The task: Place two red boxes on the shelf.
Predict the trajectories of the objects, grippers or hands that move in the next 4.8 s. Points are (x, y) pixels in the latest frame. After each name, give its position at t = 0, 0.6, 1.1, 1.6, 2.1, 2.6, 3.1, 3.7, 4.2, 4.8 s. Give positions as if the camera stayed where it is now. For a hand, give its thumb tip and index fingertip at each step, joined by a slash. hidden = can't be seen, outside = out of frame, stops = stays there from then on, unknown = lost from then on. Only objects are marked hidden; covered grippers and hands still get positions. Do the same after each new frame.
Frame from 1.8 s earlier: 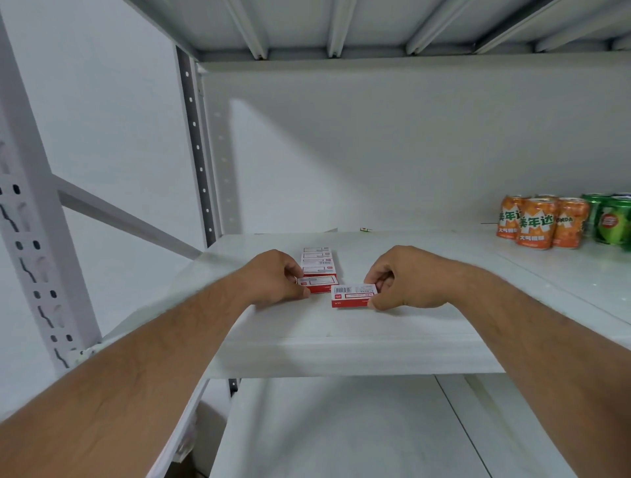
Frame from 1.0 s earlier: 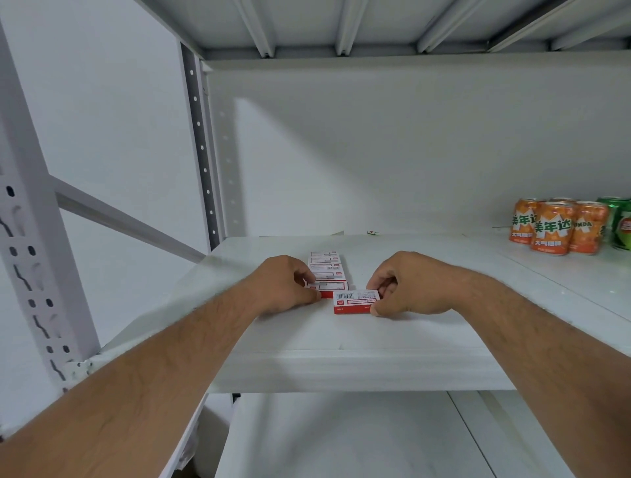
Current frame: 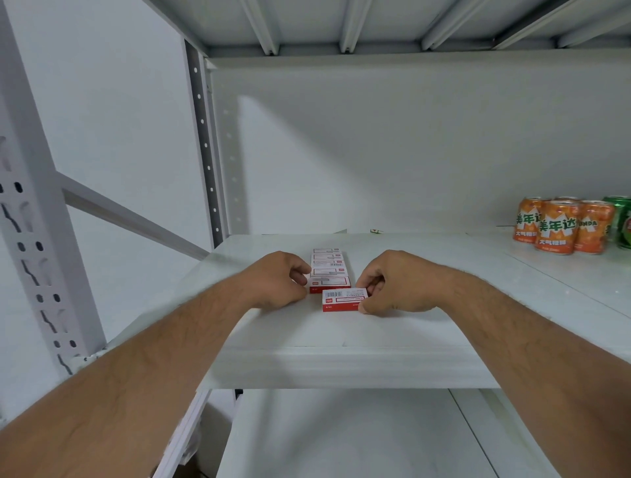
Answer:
small red and white box: (344, 300) (331, 297) (331, 294) (332, 294) (329, 291) (329, 291) hidden hidden hidden hidden
left hand: (303, 289)/(308, 269) (322, 302)/(310, 290) (321, 300)/(319, 295) (319, 300)/(308, 291) (283, 329)/(258, 288) unknown
right hand: (357, 309)/(354, 298) (346, 306)/(353, 295) (354, 300)/(370, 312) (349, 298)/(357, 305) (312, 330)/(318, 293) unknown

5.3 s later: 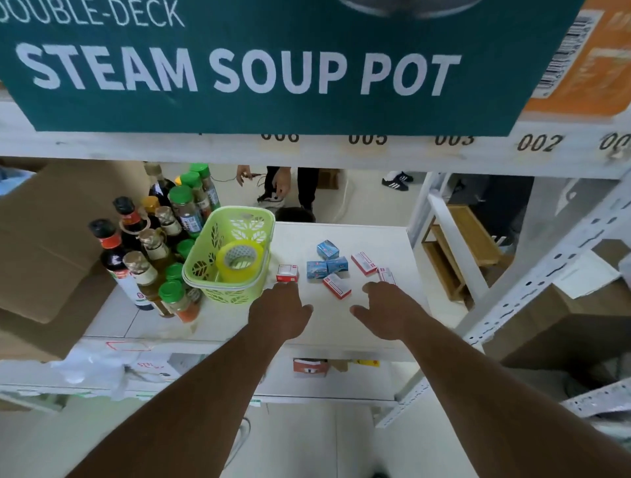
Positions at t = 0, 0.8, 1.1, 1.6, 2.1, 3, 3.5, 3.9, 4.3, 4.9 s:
small red and white box: hidden hidden hidden (278, 293) (294, 293) (434, 319) outside hidden hidden hidden
small red and white box: (336, 286) (336, 286) (336, 286) (334, 284) (344, 290) (505, 357) hidden hidden hidden hidden
left hand: (311, 302)/(291, 283) (308, 292)/(294, 275) (294, 285)/(284, 268) (294, 298)/(273, 293) (288, 298)/(288, 295) (423, 331)/(433, 304) outside unknown
right hand: (351, 302)/(363, 287) (345, 287)/(358, 280) (337, 289)/(351, 280) (334, 291)/(348, 283) (351, 296)/(360, 290) (515, 385)/(520, 374) unknown

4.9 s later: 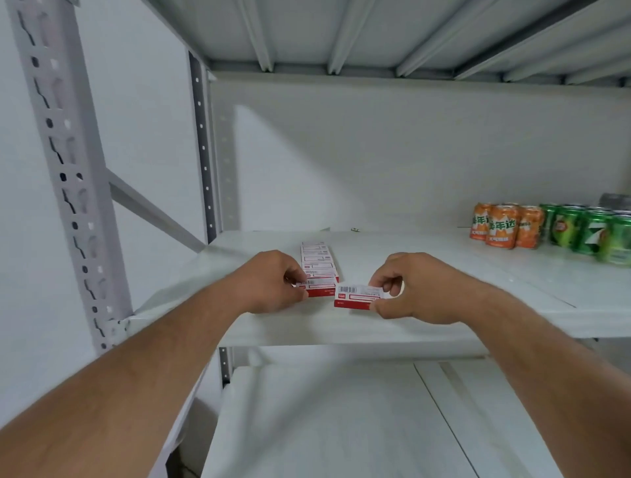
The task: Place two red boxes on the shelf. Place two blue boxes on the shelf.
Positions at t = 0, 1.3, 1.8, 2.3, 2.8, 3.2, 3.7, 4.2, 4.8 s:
small red and white box: (317, 287) (321, 277) (321, 274) (320, 276) (320, 276) (320, 276) (320, 276) hidden hidden
small red and white box: (357, 297) (337, 291) (332, 289) (322, 288) stops
left hand: (304, 292)/(304, 285) (317, 284)/(314, 281) (315, 280)/(314, 279) (287, 281)/(294, 271) (317, 287)/(317, 288) (317, 286)/(319, 283) (308, 295)/(293, 271) (332, 372)/(287, 334) unknown
right hand: (371, 306)/(368, 289) (348, 296)/(346, 288) (343, 293)/(341, 285) (334, 294)/(337, 279) (336, 290)/(347, 294) (334, 288)/(346, 296) (336, 296)/(342, 273) (358, 373)/(342, 328) unknown

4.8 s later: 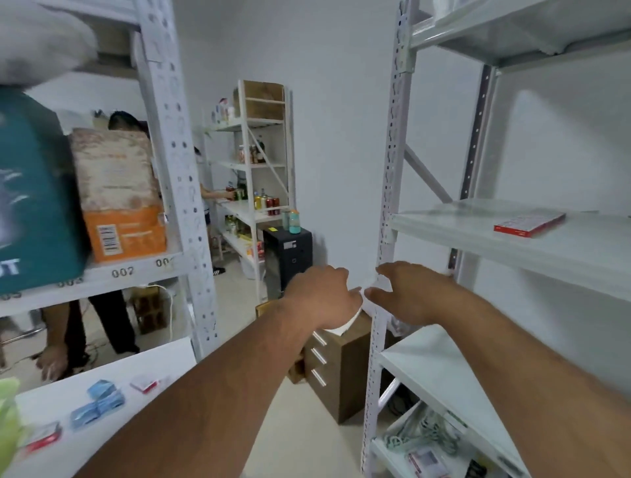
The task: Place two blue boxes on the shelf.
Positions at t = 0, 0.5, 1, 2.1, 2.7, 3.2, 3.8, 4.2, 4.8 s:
left hand: (363, 289)/(347, 276) (193, 458)/(186, 432) outside (32, 457)/(26, 450) (32, 451)/(27, 440) (40, 444)/(35, 432) (62, 423)/(55, 406) (73, 415)/(69, 408) (57, 423)/(59, 414)
right hand: (363, 286)/(375, 264) (191, 434)/(227, 424) outside/(138, 440) (87, 423)/(113, 401) (86, 420)/(110, 398) (93, 419)/(113, 398) (100, 407)/(111, 387) (111, 403)/(110, 391) (106, 406)/(115, 392)

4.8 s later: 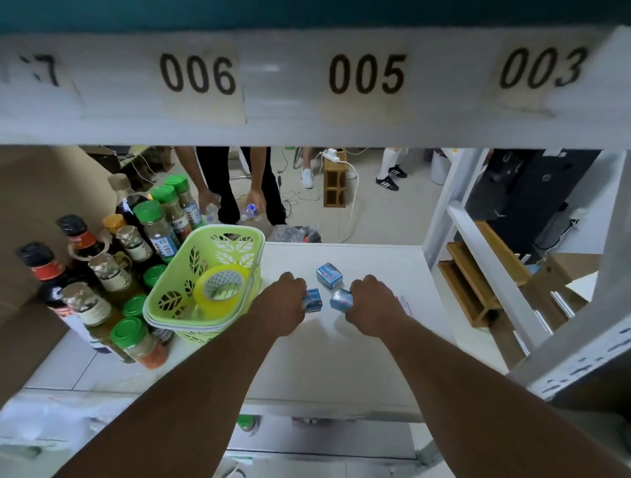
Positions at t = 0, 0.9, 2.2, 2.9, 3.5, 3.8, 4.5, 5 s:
small blue box: (312, 301) (430, 370) hidden hidden hidden hidden hidden hidden
small blue box: (341, 301) (501, 414) hidden hidden hidden hidden hidden hidden
left hand: (301, 305)/(301, 293) (423, 383)/(438, 351) unknown
right hand: (348, 309)/(355, 294) (525, 436)/(520, 418) unknown

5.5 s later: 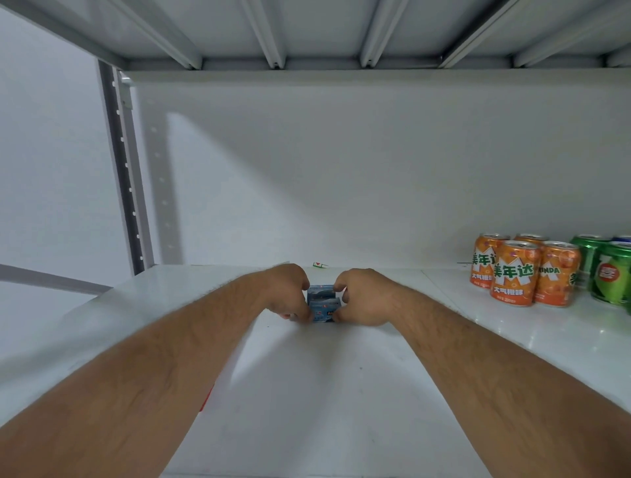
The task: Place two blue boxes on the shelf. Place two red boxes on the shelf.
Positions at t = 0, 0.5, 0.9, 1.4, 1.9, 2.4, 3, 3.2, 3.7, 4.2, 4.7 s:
left hand: (307, 317)/(305, 298) (304, 309)/(303, 304) (303, 307)/(299, 295) (244, 308)/(243, 276) outside/(17, 427) unknown
right hand: (334, 315)/(337, 296) (335, 312)/(335, 292) (336, 305)/(339, 290) (305, 319)/(318, 312) outside/(148, 409) unknown

